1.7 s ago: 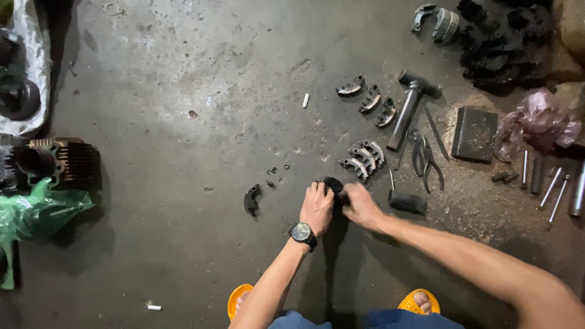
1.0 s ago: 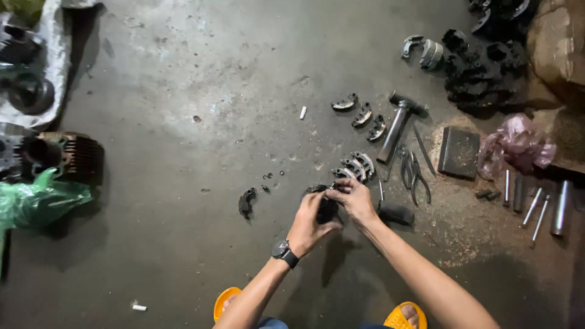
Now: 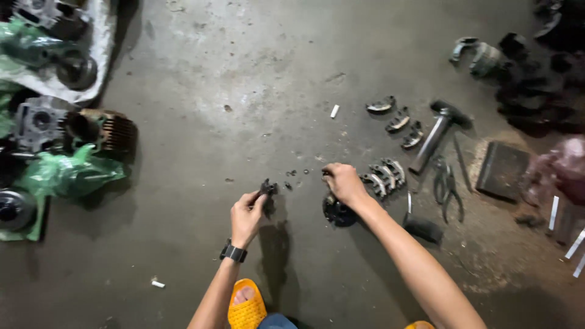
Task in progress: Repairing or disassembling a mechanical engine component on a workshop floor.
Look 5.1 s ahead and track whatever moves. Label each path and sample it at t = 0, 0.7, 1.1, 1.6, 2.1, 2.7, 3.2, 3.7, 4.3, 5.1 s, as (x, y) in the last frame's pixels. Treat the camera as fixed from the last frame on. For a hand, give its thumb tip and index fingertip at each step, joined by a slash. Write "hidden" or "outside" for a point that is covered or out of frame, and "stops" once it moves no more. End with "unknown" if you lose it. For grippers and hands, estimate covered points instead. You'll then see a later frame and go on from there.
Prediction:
dark worn clutch shoe: hidden hidden hidden hidden hidden (348, 208) (335, 197) (270, 192) (273, 193) (265, 200)
left hand: (263, 196)/(261, 192) (335, 218)/(331, 204) (329, 222)/(336, 206) (336, 215)/(333, 207) (331, 216)/(330, 206) (326, 217)/(330, 205) (341, 207)/(342, 201) (263, 195)/(262, 189) (274, 195)/(272, 187) (334, 216)/(335, 199)
right hand: (325, 178)/(324, 169) (367, 183)/(368, 178) (347, 204)/(356, 191) (349, 201)/(365, 190) (346, 224)/(345, 206) (342, 217)/(348, 203) (352, 200)/(349, 197) (340, 175)/(332, 165) (336, 177)/(333, 170) (343, 229)/(339, 221)

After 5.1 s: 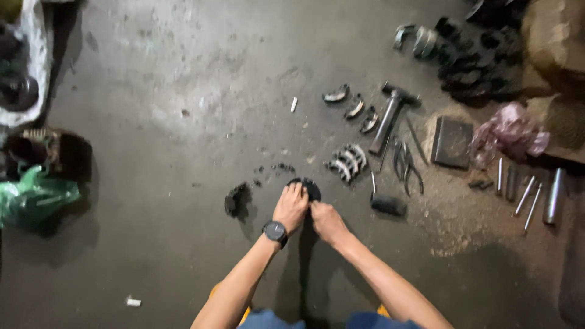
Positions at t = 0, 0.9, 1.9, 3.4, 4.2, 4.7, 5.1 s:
curved silver clutch shoe: (369, 121) (369, 121) (367, 113) (320, 199) (318, 213) (309, 217) (309, 216)
curved silver clutch shoe: (355, 108) (355, 108) (355, 108) (355, 108) (355, 108) (353, 102) (330, 200)
right hand: (316, 215)/(311, 209) (318, 208)/(314, 198) (366, 130)/(361, 121) (319, 207)/(320, 185) (328, 206)/(322, 187) (350, 128)/(347, 109) (334, 213)/(335, 191)

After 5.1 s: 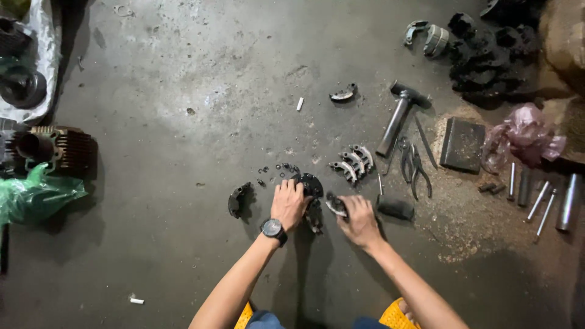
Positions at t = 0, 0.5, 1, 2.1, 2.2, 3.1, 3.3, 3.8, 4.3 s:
curved silver clutch shoe: (314, 220) hidden hidden (272, 204) (272, 204) (275, 202) (276, 191) (271, 200) (270, 200)
curved silver clutch shoe: (335, 205) (332, 207) (321, 205) (322, 210) (323, 208) (326, 209) (325, 210) (324, 211) (329, 211)
left hand: (310, 198)/(300, 189) (304, 202)/(306, 188) (306, 201)/(305, 188) (304, 199)/(311, 187) (306, 199)/(311, 187) (304, 203)/(312, 187) (304, 202)/(312, 186) (301, 200)/(308, 191) (299, 204)/(306, 190)
right hand: (339, 218)/(341, 196) (331, 212)/(333, 192) (319, 210)/(322, 190) (321, 220)/(325, 198) (329, 218)/(323, 197) (326, 214)/(325, 198) (326, 215)/(322, 200) (321, 216)/(324, 201) (336, 106)/(332, 91)

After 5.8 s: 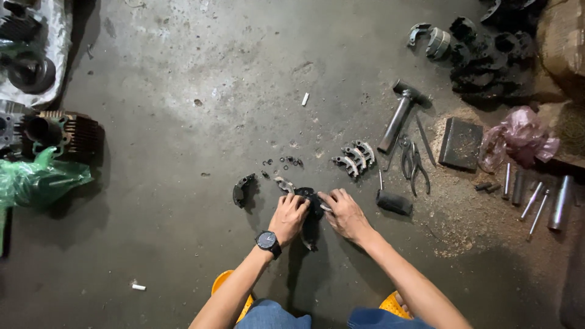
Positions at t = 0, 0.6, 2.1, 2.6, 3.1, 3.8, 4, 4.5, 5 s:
round black clutch plate: (307, 204) (307, 204) (316, 192) (314, 194) stops
curved silver clutch shoe: (325, 206) (333, 190) (333, 194) (330, 197) (331, 196) (332, 183) (326, 179) (322, 179) (328, 216)
left hand: (305, 212)/(308, 201) (301, 214)/(309, 202) (316, 200)/(306, 176) (314, 201)/(305, 177) (313, 201)/(308, 177) (311, 201)/(306, 175) (310, 201)/(305, 175) (304, 199)/(305, 175) (304, 200)/(302, 167)
right hand: (327, 215)/(321, 192) (345, 189)/(340, 172) (332, 201)/(333, 186) (327, 202)/(335, 197) (335, 203)/(323, 194) (334, 182)/(334, 176) (329, 181)/(328, 175) (324, 182)/(322, 177) (332, 205)/(338, 189)

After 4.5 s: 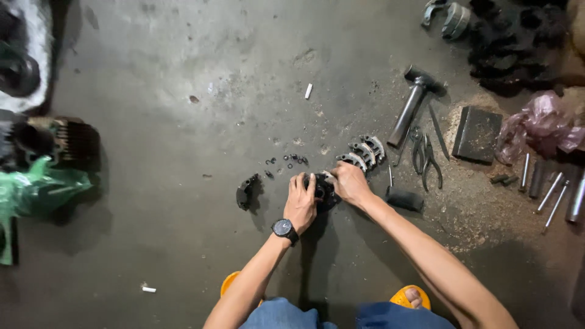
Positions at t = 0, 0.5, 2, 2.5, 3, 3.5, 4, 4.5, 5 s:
curved silver clutch shoe: (330, 178) (337, 217) (322, 212) (321, 211) (321, 210) (333, 205) (343, 196) hidden hidden
left hand: (312, 199)/(312, 174) (312, 201)/(308, 166) (316, 199)/(314, 169) (317, 198)/(313, 169) (315, 198)/(313, 168) (321, 196)/(306, 179) (313, 216)/(319, 171) (324, 211)/(311, 172) (323, 210)/(312, 172)
right hand: (332, 179)/(330, 174) (341, 204)/(348, 187) (333, 189)/(334, 179) (341, 182)/(345, 171) (342, 182)/(342, 174) (333, 170)/(332, 162) (346, 194)/(349, 184) (340, 179)/(354, 175) (334, 186)/(336, 178)

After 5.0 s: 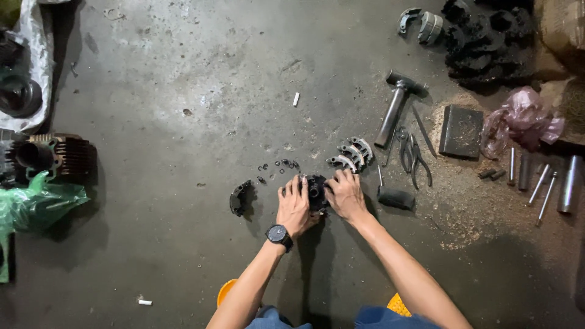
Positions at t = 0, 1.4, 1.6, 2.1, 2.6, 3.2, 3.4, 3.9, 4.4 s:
round black clutch plate: (315, 193) (330, 200) (326, 195) (322, 203) (325, 215) (317, 204) (322, 202) (324, 204) (322, 209)
left hand: (317, 215)/(303, 178) (339, 232)/(306, 173) (337, 225)/(312, 164) (327, 231)/(316, 174) (328, 252)/(323, 185) (296, 180)/(315, 185) (304, 201)/(295, 173) (327, 240)/(315, 171) (328, 245)/(315, 177)
right hand: (325, 190)/(327, 182) (352, 191)/(328, 179) (332, 208)/(328, 168) (324, 218)/(320, 177) (329, 247)/(327, 187) (310, 244)/(318, 170) (317, 238)/(322, 166) (323, 233)/(324, 174) (322, 235)/(320, 179)

